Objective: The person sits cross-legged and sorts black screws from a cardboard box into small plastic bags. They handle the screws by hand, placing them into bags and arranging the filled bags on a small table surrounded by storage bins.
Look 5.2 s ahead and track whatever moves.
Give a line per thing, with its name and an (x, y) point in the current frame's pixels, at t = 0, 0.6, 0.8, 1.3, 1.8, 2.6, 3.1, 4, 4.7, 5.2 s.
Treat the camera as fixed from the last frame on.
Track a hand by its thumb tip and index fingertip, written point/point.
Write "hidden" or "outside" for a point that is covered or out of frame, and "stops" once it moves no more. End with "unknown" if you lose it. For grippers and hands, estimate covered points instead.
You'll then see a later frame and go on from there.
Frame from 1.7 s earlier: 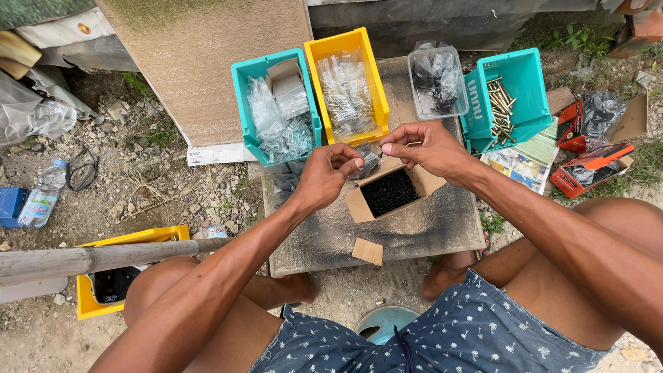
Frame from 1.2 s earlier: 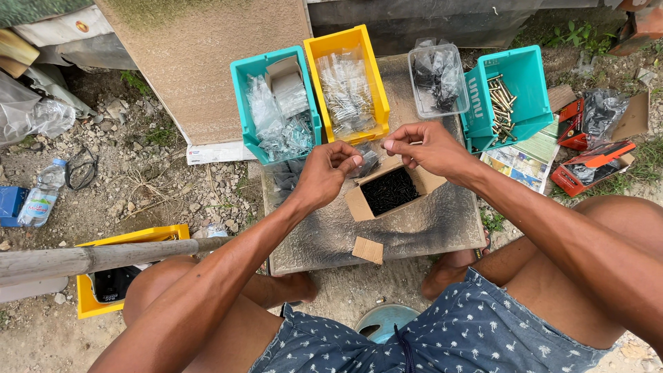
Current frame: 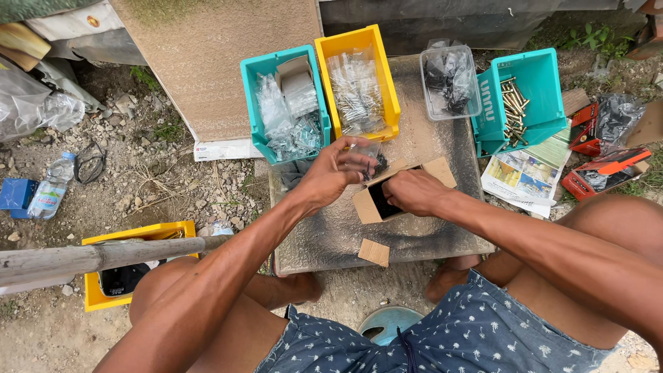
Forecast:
small clear plastic bag: (359, 160) (372, 161) (373, 159) (368, 165) (359, 166) (365, 168) (372, 170) (358, 174) (356, 174) (367, 173)
left hand: (361, 181)/(369, 145) (364, 185)/(384, 150) (363, 185)/(383, 152) (358, 183)/(379, 152) (350, 186)/(370, 154) (352, 187)/(373, 155) (366, 191)/(389, 160) (350, 191)/(371, 158) (346, 191)/(368, 160) (359, 196)/(381, 165)
right hand: (391, 201)/(396, 200) (397, 140)/(396, 128) (392, 148)/(390, 140) (400, 161)/(396, 164) (402, 202)/(401, 201) (396, 162)/(389, 158) (393, 153)/(390, 144) (398, 203)/(394, 196) (395, 201)/(395, 200) (397, 155)/(395, 142)

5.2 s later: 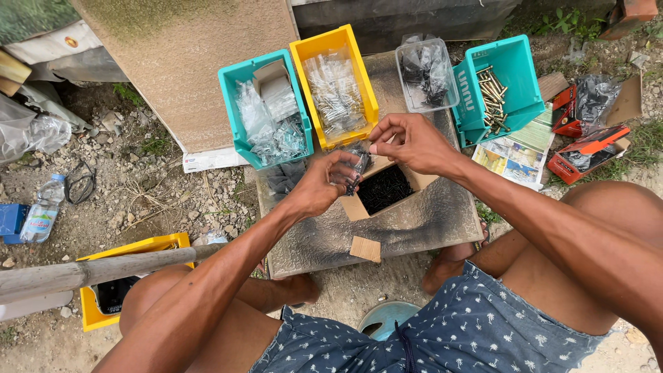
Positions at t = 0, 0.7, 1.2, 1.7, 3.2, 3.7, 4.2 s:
small clear plastic bag: (348, 171) (340, 174) (336, 159) (340, 169) (355, 161) (353, 164) (346, 167)
left hand: (342, 194)/(361, 161) (336, 193)/(354, 160) (328, 181)/(349, 135) (357, 190)/(351, 147) (357, 184)/(361, 144) (358, 183)/(364, 145) (362, 183)/(355, 145)
right hand: (373, 150)/(371, 138) (377, 180)/(378, 183) (375, 202)/(374, 199) (377, 199)/(383, 199) (369, 130)/(360, 127) (363, 136)/(353, 138) (385, 180)/(380, 187)

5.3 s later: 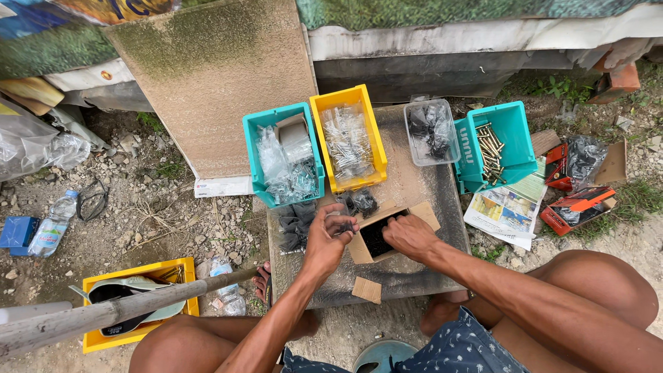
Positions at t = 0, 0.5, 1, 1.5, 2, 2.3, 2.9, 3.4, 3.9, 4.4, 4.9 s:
small clear plastic bag: (339, 223) (351, 224) (363, 223) (355, 220) (348, 231) (349, 244) (357, 246) (371, 249) (358, 247) (362, 249) (361, 254)
brown cardboard box of black screws: (387, 234) (387, 234) (387, 234) (387, 234) (391, 235) (391, 235) (391, 240) (409, 254) (424, 228) (395, 242) (406, 235)
left hand: (351, 235)/(342, 206) (360, 242)/(355, 209) (369, 241)/(369, 208) (363, 240)/(360, 205) (357, 233)/(358, 211) (368, 239)/(353, 224) (369, 247)/(362, 230) (384, 252)/(382, 234) (370, 241)/(366, 233) (365, 247)/(365, 233) (362, 245)/(365, 235)
right hand: (398, 236)/(395, 239) (382, 211)/(380, 207) (383, 204)/(376, 200) (400, 238)/(400, 240) (384, 243)/(390, 225) (378, 246)/(387, 226) (417, 228)/(428, 215) (427, 236)/(420, 227) (427, 235)/(448, 225) (393, 261)/(412, 252) (393, 249)/(420, 242)

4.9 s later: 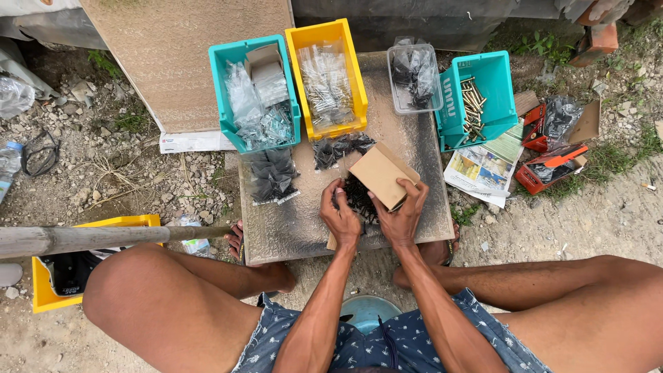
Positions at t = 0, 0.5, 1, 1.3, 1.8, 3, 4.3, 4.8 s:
small clear plastic bag: (337, 199) (332, 194) (324, 193) (317, 191) (315, 193) (321, 195) (321, 198) (317, 199)
brown cardboard box of black screws: (384, 177) (401, 165) (409, 155) (408, 157) (409, 169) (410, 154) stops
left hand: (338, 190)/(341, 180) (334, 184)/(339, 177) (329, 183)/(331, 176) (329, 184)/(325, 177) (328, 189)/(316, 176) (333, 192)/(325, 178) (332, 193)/(326, 185) (327, 191)/(324, 187)
right hand: (371, 193)/(398, 184) (391, 179)/(421, 173) (437, 158)/(435, 169) (425, 163)/(433, 173) (405, 211)/(423, 203) (384, 242)/(386, 232) (360, 198)/(359, 187) (362, 234)/(372, 194)

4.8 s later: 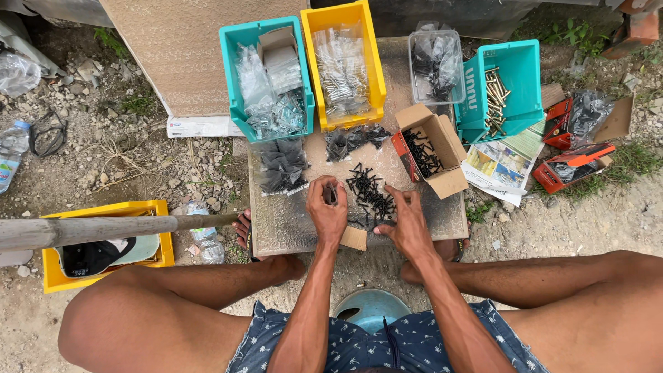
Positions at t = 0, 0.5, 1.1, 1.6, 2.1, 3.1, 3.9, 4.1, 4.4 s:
small clear plastic bag: (329, 194) (328, 192) (328, 191) (328, 191) (327, 190) (343, 193) (343, 189) (337, 189) (335, 184)
small square cardboard scrap: (353, 237) (353, 237) (353, 237) (353, 237) (351, 245) (345, 262) stops
left hand: (340, 185)/(337, 182) (340, 183)/(336, 180) (341, 184)/(337, 179) (341, 184)/(337, 181) (341, 184)/(337, 180) (354, 193)/(348, 181) (354, 200)/(343, 176) (343, 186)/(340, 180) (345, 190)/(334, 171)
right hand: (375, 231)/(386, 190) (370, 195)/(378, 178) (368, 216)/(366, 207) (366, 216)/(361, 211) (357, 230)/(356, 225) (356, 196)/(355, 191) (390, 225)/(400, 217) (382, 227)/(385, 219) (392, 226)/(384, 214)

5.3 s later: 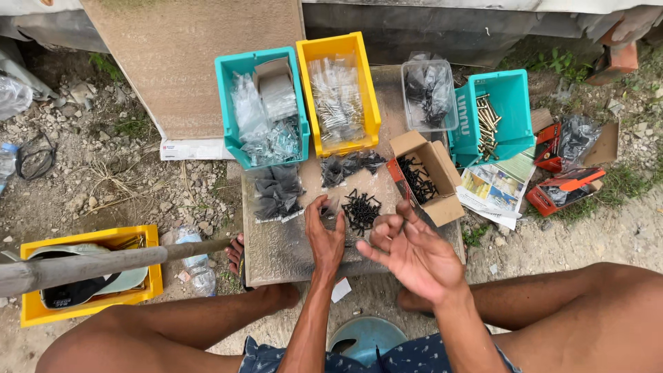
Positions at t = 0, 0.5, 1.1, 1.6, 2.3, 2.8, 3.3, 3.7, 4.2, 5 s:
left hand: (339, 214)/(327, 197) (336, 213)/(325, 197) (335, 215)/(323, 197) (334, 217)/(325, 195) (331, 217)/(320, 199) (339, 214)/(320, 201) (337, 215)/(314, 195) (340, 217)/(318, 195) (333, 228)/(321, 194) (335, 222)/(323, 195)
right hand: (408, 231)/(403, 203) (347, 208)/(351, 197) (328, 202)/(328, 195) (364, 212)/(361, 204) (355, 212)/(353, 207) (339, 205)/(341, 196) (332, 206)/(334, 198) (316, 222)/(314, 210) (364, 207)/(359, 199) (375, 217)/(374, 207)

